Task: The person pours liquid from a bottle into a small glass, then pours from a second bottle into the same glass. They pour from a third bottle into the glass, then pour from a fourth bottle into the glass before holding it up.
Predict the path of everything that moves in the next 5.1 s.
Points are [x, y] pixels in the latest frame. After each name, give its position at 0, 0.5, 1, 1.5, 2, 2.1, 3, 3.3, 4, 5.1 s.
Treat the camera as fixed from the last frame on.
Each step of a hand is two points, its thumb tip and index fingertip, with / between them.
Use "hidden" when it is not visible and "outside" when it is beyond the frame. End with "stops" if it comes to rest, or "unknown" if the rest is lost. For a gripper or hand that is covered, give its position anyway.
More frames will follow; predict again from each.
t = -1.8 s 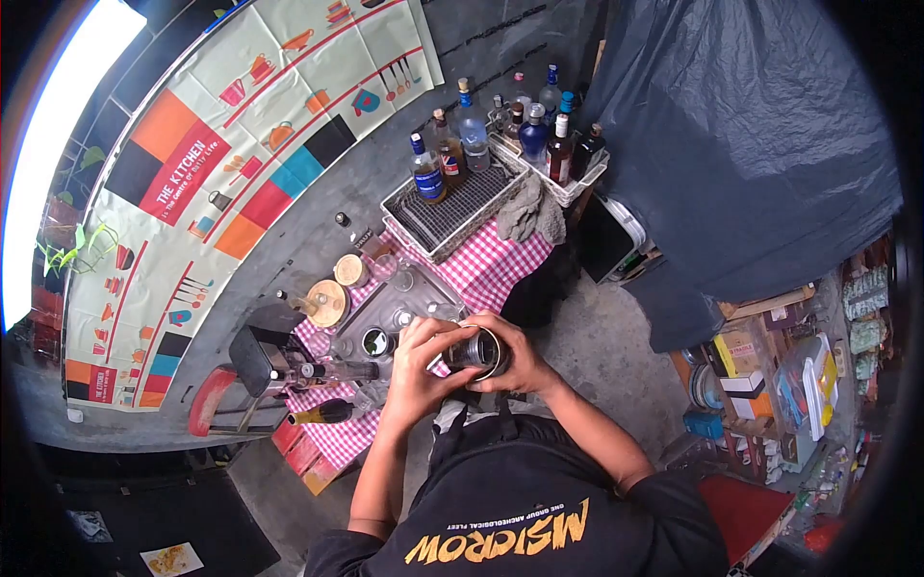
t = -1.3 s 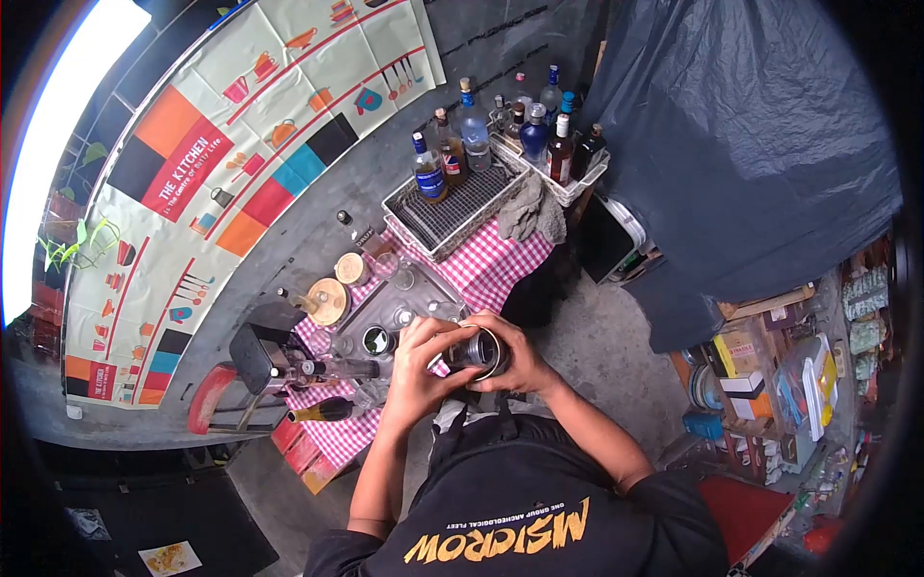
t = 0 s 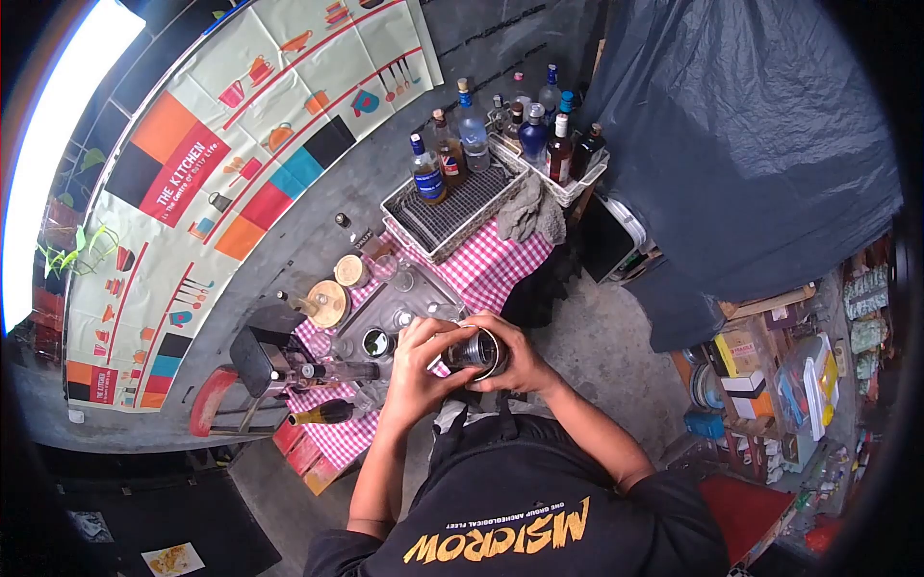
small clear shot glass: [462, 352] [462, 350] [463, 350] [462, 351] [462, 351] [462, 351] [460, 349] [444, 350] [395, 362] [335, 378]
wide glass tumbler of dark drink: [491, 353] [491, 352] [491, 351] [491, 352] [491, 352] [491, 352] [489, 349] [475, 350] [424, 356] [363, 369]
left hand: [474, 374]/[471, 332] [474, 372]/[472, 330] [476, 370]/[472, 328] [475, 372]/[472, 330] [474, 372]/[472, 329] [474, 372]/[472, 329] [472, 371]/[469, 329] [460, 373]/[453, 330] [416, 381]/[400, 341] [354, 391]/[332, 356]
right hand: [470, 390]/[461, 322] [470, 388]/[461, 321] [470, 387]/[461, 320] [469, 387]/[461, 322] [468, 387]/[461, 322] [468, 387]/[461, 322] [467, 385]/[457, 320] [457, 385]/[442, 323] [418, 393]/[392, 337] [364, 402]/[331, 356]

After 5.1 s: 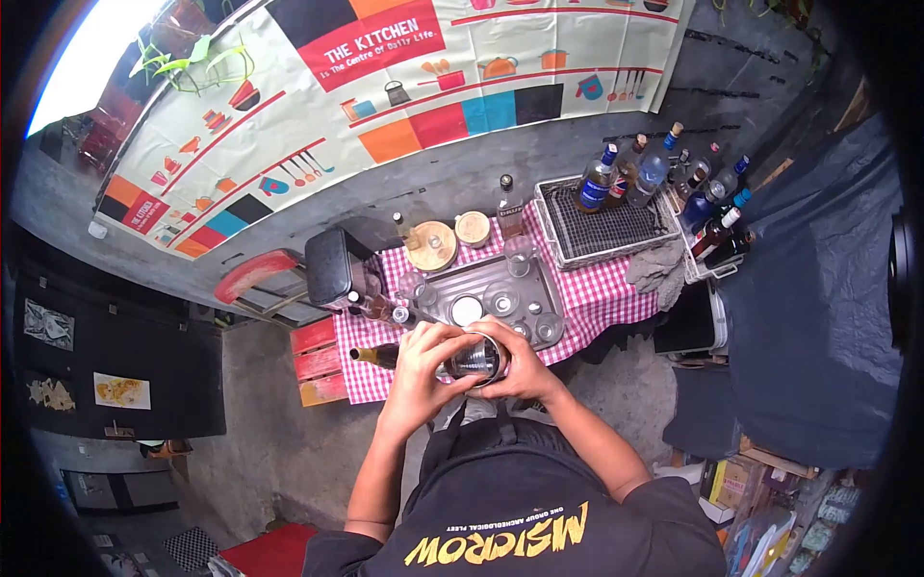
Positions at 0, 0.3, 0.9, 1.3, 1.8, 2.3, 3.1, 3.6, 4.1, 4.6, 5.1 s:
small clear shot glass: [465, 359] [441, 347] [386, 319] [370, 306] [358, 303] [357, 308] [404, 319] [446, 301] [439, 308] [421, 343] [422, 364]
wide glass tumbler of dark drink: [492, 361] [457, 342] [384, 306] [367, 293] [350, 289] [347, 294] [406, 302] [484, 276] [494, 290] [468, 333] [472, 344]
left hand: [475, 379]/[476, 337] [454, 368]/[451, 325] [399, 340]/[395, 298] [381, 327]/[378, 286] [370, 324]/[367, 283] [368, 327]/[365, 289] [415, 337]/[409, 298] [456, 321]/[441, 283] [450, 323]/[434, 291] [431, 356]/[412, 328] [431, 378]/[411, 350]
right hand: [473, 392]/[464, 331] [453, 381]/[441, 320] [405, 355]/[391, 295] [390, 342]/[380, 285] [376, 338]/[366, 282] [373, 340]/[364, 286] [422, 350]/[404, 297] [490, 335]/[477, 275] [495, 340]/[486, 287] [485, 363]/[465, 330] [491, 366]/[471, 337]

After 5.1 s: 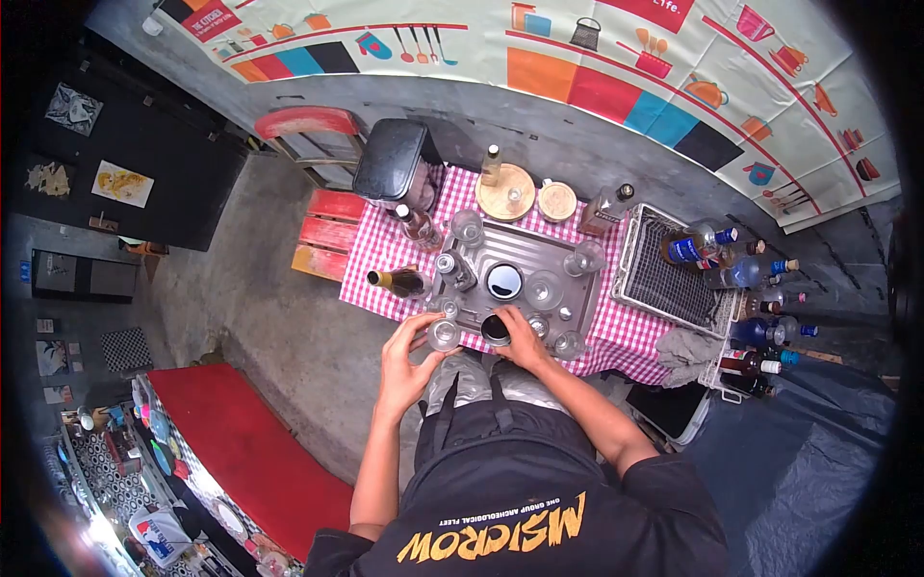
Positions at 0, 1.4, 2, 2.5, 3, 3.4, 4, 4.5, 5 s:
small clear shot glass: [442, 336] [424, 301] [403, 259] [405, 249] [433, 256] [447, 261] [457, 288] stops
clear square bottle with dark neck label: [456, 270] [458, 278] [451, 271] [475, 279] [513, 321] [500, 333] [506, 385] [514, 404] [522, 406]
left hand: [443, 355]/[439, 317] [425, 321]/[420, 279] [398, 279]/[410, 239] [396, 268]/[413, 231] [422, 277]/[446, 241] [433, 279]/[463, 245] [443, 308]/[479, 278] [450, 317]/[485, 288] [452, 316]/[489, 285]
right hand: [497, 348]/[495, 310] [460, 311]/[478, 273] [444, 281]/[468, 262] [460, 288]/[486, 280] [523, 330]/[557, 313] [490, 363]/[553, 344] [491, 405]/[570, 379] [492, 413]/[580, 385] [497, 412]/[587, 381]

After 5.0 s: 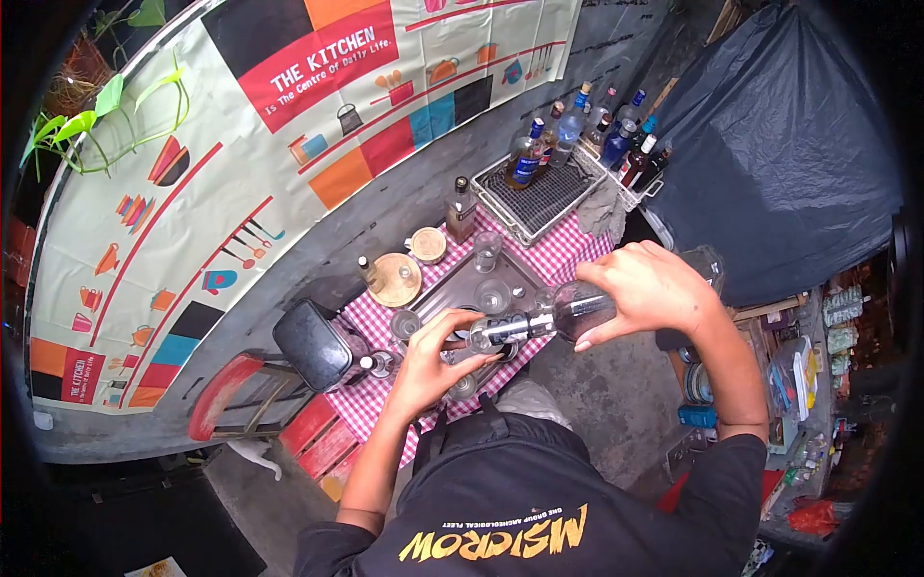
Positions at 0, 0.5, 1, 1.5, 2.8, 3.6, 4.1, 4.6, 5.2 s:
small clear shot glass: [471, 339] [471, 338] [471, 338] [471, 339] [471, 339] [466, 340] [466, 340] [415, 352] [408, 357]
clear square bottle with dark neck label: [599, 301] [605, 296] [609, 284] [612, 271] [621, 248] [600, 288] [582, 318] [493, 333] [452, 358]
left hand: [489, 358]/[483, 316] [491, 356]/[484, 314] [493, 357]/[486, 312] [490, 356]/[486, 311] [491, 359]/[491, 312] [481, 361]/[473, 314] [476, 364]/[464, 317] [430, 375]/[410, 334] [425, 377]/[402, 340]
right hand: [585, 350]/[591, 278] [589, 345]/[594, 272] [593, 335]/[593, 271] [602, 311]/[579, 264] [602, 267]/[586, 255] [606, 316]/[597, 262] [579, 350]/[587, 293] [483, 358]/[494, 319] [436, 368]/[437, 336]

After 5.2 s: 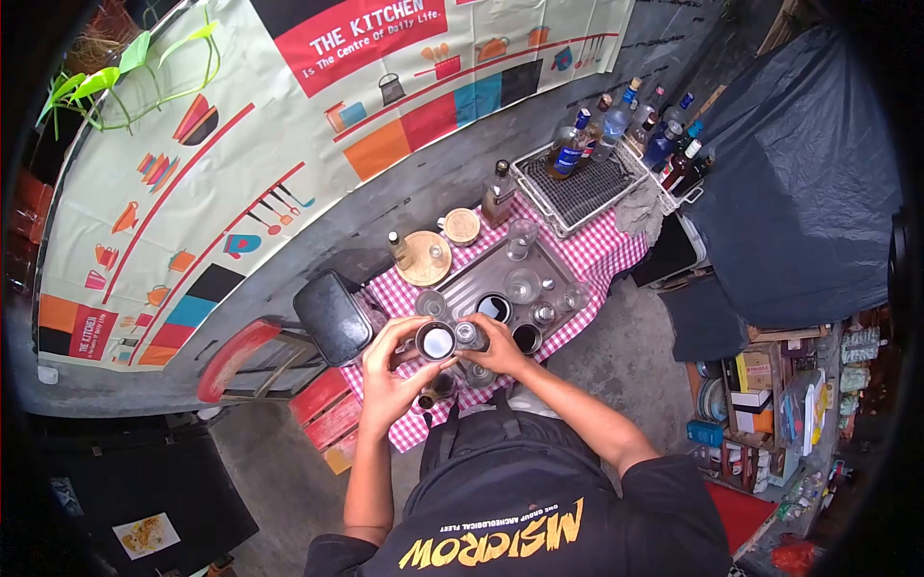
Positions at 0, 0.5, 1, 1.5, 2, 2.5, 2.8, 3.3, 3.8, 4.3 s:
small clear shot glass: [432, 342] [446, 343] [456, 351] [469, 360] [524, 352] [622, 353] [664, 356] [690, 359] [698, 361] [701, 362]
wide glass tumbler of dark drink: [525, 338] [525, 338] [522, 337] [524, 335] [560, 327] [700, 326] [757, 340] [781, 352] [789, 354] [788, 356]
clear square bottle with dark neck label: [474, 343] [466, 351] [453, 347] [441, 343] [429, 338] stops
left hand: [447, 364]/[428, 323] [455, 366]/[443, 323] [468, 373]/[453, 331] [478, 380]/[468, 339] [536, 372]/[524, 331] [629, 371]/[619, 333] [668, 367]/[665, 338] [691, 372]/[692, 341] [698, 374]/[703, 343] [703, 376]/[707, 344]
right hand: [457, 354]/[462, 321] [460, 362]/[461, 327] [499, 353]/[510, 314] [509, 351]/[531, 317] [532, 350]/[546, 316] [611, 355]/[629, 312] [649, 372]/[666, 328] [666, 384]/[682, 333] [675, 386]/[690, 335] [676, 389]/[690, 336]

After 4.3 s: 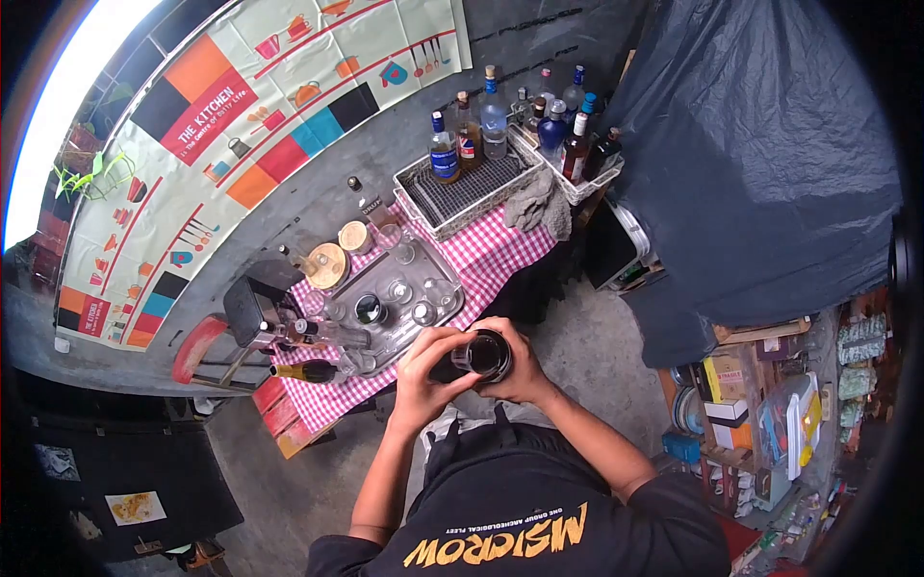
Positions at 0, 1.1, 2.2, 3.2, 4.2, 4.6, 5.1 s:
small clear shot glass: [468, 358] [486, 356] [491, 354] stops
wide glass tumbler of dark drink: [492, 356] [529, 352] [541, 353] [541, 351] stops
left hand: [480, 375]/[470, 336] [496, 372]/[492, 332] [500, 372]/[499, 332] stops
right hand: [469, 388]/[477, 328] [485, 386]/[493, 323] stops

